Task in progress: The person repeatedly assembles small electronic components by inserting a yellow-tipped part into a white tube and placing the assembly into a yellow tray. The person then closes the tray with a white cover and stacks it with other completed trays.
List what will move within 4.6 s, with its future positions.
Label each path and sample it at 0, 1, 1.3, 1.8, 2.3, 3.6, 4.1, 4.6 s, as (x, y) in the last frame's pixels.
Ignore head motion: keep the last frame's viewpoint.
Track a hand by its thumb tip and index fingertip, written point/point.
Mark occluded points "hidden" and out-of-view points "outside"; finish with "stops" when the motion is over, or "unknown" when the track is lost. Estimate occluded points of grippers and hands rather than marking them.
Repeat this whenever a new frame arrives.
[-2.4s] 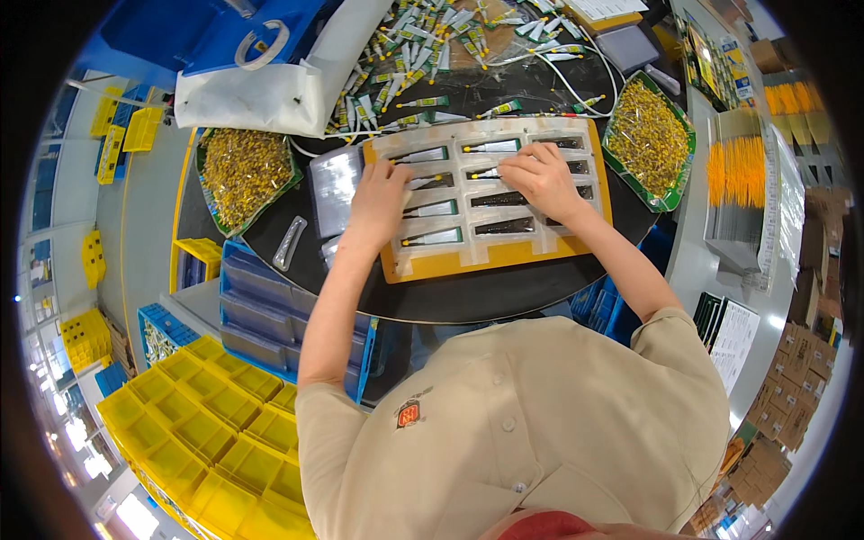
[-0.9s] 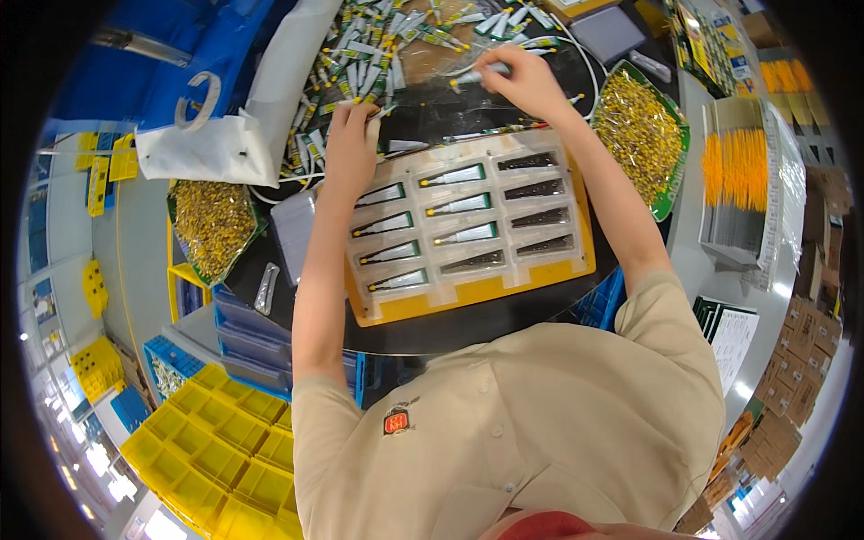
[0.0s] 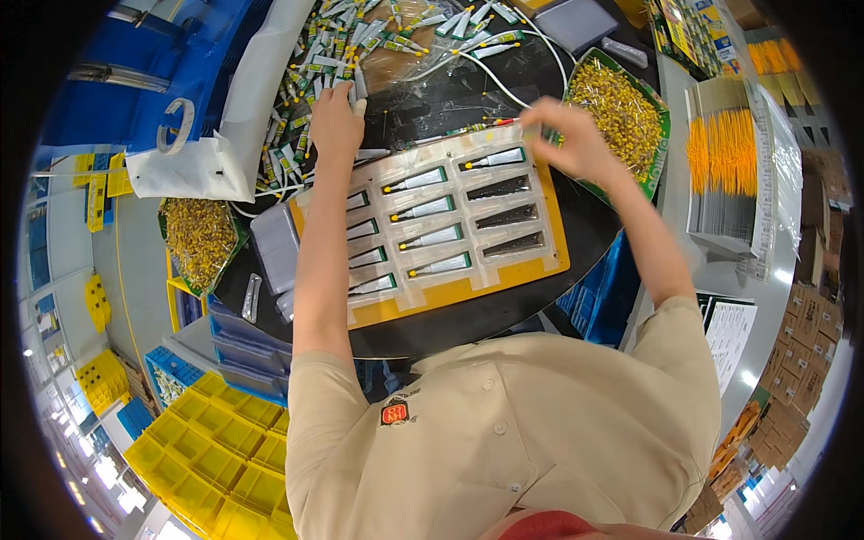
bunch of yellow-tipped parts: hidden hidden hidden (633, 137) (647, 130) (629, 111) (412, 216) (366, 232)
white and green tube: (548, 134) (504, 185) (520, 179) (506, 185) stops
left hand: (358, 104)/(353, 89) (503, 237)/(516, 223) (507, 181)/(514, 172) (491, 174)/(502, 146) (615, 139)/(639, 95) (630, 122)/(627, 114) (402, 234)/(403, 231) (358, 249)/(358, 240)
right hand: (536, 139)/(527, 131) (525, 207)/(531, 197) (586, 147)/(598, 135) (619, 139)/(634, 128) (641, 130)/(644, 120) (633, 109)/(627, 102) (421, 174)/(413, 181) (371, 230)/(362, 219)

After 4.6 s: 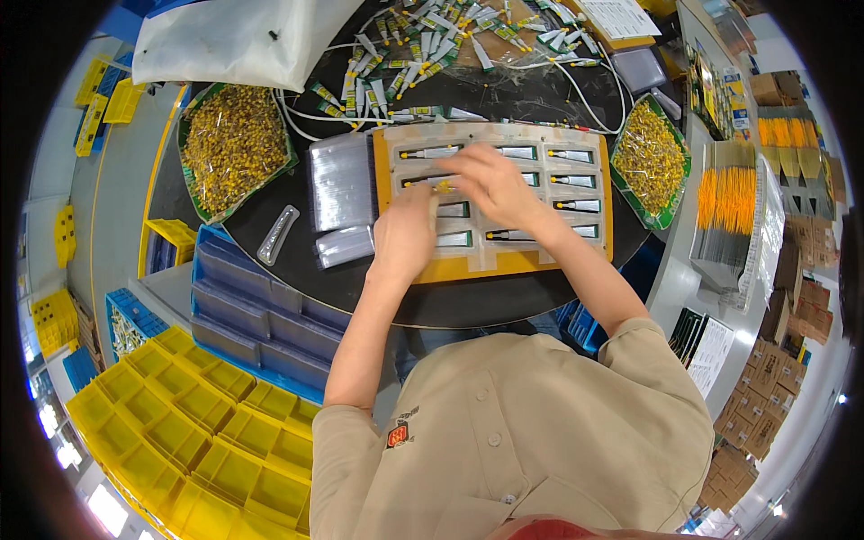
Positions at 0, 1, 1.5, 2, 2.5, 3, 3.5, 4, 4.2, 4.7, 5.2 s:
bunch of yellow-tipped parts: (443, 186) (519, 182) (521, 188) (527, 223) (457, 235) hidden hidden hidden hidden hidden hidden
left hand: (429, 202)/(428, 194) (495, 188)/(502, 180) (505, 194)/(512, 188) (509, 226)/(518, 215) (433, 245)/(443, 229) (207, 137)/(200, 133) (329, 167)/(325, 139) (425, 203)/(439, 179) (428, 201)/(441, 175) (461, 215)/(476, 182) (487, 197)/(505, 165)
right hand: (451, 185)/(446, 171) (578, 165)/(581, 160) (582, 206)/(582, 196) (561, 239)/(565, 215) (473, 237)/(471, 228) (458, 191)/(459, 185) (464, 243)/(465, 240) (528, 187)/(527, 180) (528, 206)/(527, 198) (535, 176)/(535, 170) (601, 144)/(606, 140)

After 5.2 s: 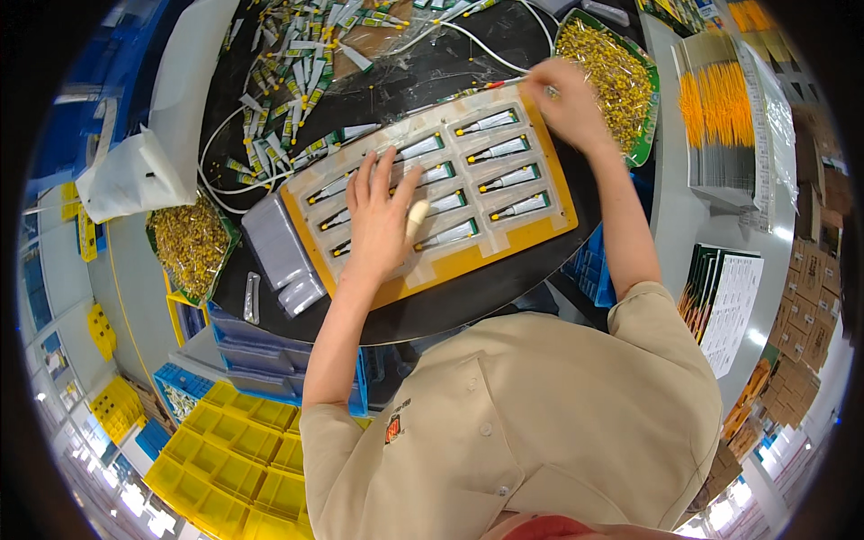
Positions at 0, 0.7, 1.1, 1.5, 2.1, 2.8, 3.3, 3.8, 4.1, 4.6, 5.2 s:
yellow slotted tray: (429, 194) (429, 194) (429, 194) (429, 194) (429, 194) (334, 226) (211, 214) hidden hidden hidden hidden
yellow slotted tray: hidden hidden hidden hidden outside outside (530, 110) (429, 196) (412, 197) stops
printed backing card: hidden hidden (760, 107) (567, 133) (440, 218) (326, 240) (194, 223) hidden hidden hidden hidden
printed backing card: hidden hidden hidden hidden hidden (583, 12) (551, 112) (435, 219) (427, 220) (655, 225) (724, 315)
round black turntable: (371, 81) (371, 81) (371, 81) (371, 81) (371, 81) (395, 74) (383, 68) (358, 63) (358, 77) stops
small stack of clear blisters: (606, 11) (606, 11) (606, 11) (606, 11) (606, 11) (606, 11) (606, 11) (606, 11) (606, 11) (263, 259) (229, 282)
left hand: (414, 201)/(418, 162) (358, 184)/(330, 146) (281, 255)/(252, 236) (253, 255)/(236, 236) (400, 204)/(373, 166) (319, 196)/(289, 166) (442, 346)/(442, 330) (274, 309)/(284, 301) (337, 321)/(352, 329) (270, 278)/(256, 259) (227, 274)/(225, 267)
right hand: (525, 93)/(530, 86) (719, 104)/(740, 104) (758, 131)/(755, 114) (684, 214)/(676, 192) (622, 178)/(617, 165) (553, 247)/(540, 247) (566, 139)/(569, 115) (471, 203)/(456, 171) (406, 217)/(414, 168) (737, 271)/(736, 235) (711, 373)/(712, 373)

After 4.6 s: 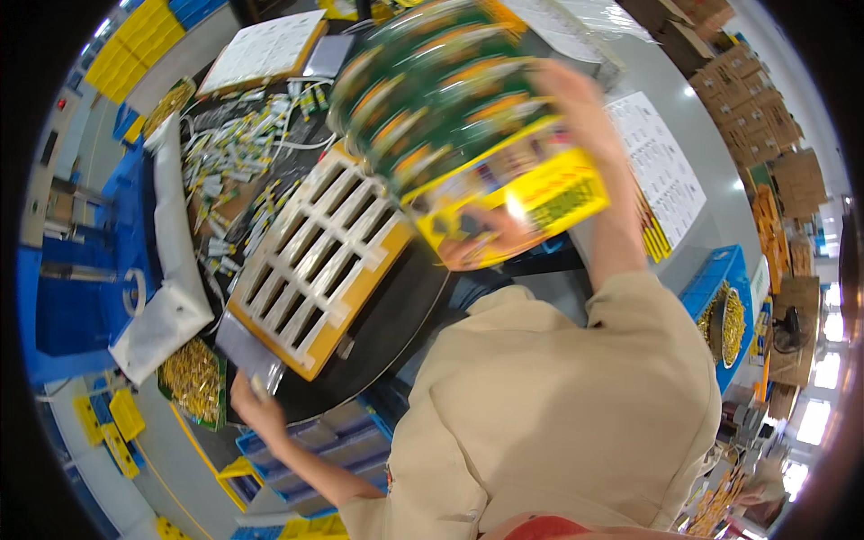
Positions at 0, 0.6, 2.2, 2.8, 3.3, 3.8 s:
printed backing card: (466, 135) (630, 150) stops
small stack of clear blisters: (263, 385) (242, 410) (377, 334) (362, 316) (376, 291) (377, 298)
left hand: (263, 380)/(246, 371) (227, 388)/(224, 384) (314, 341)/(316, 348) (299, 315)/(307, 328) (313, 273)/(321, 288) (332, 288)/(335, 294)
right hand: (541, 93)/(526, 79) (700, 219)/(702, 219) (297, 308)/(289, 303) (318, 307)/(309, 303) (323, 272)/(318, 264) (313, 249)/(304, 244)

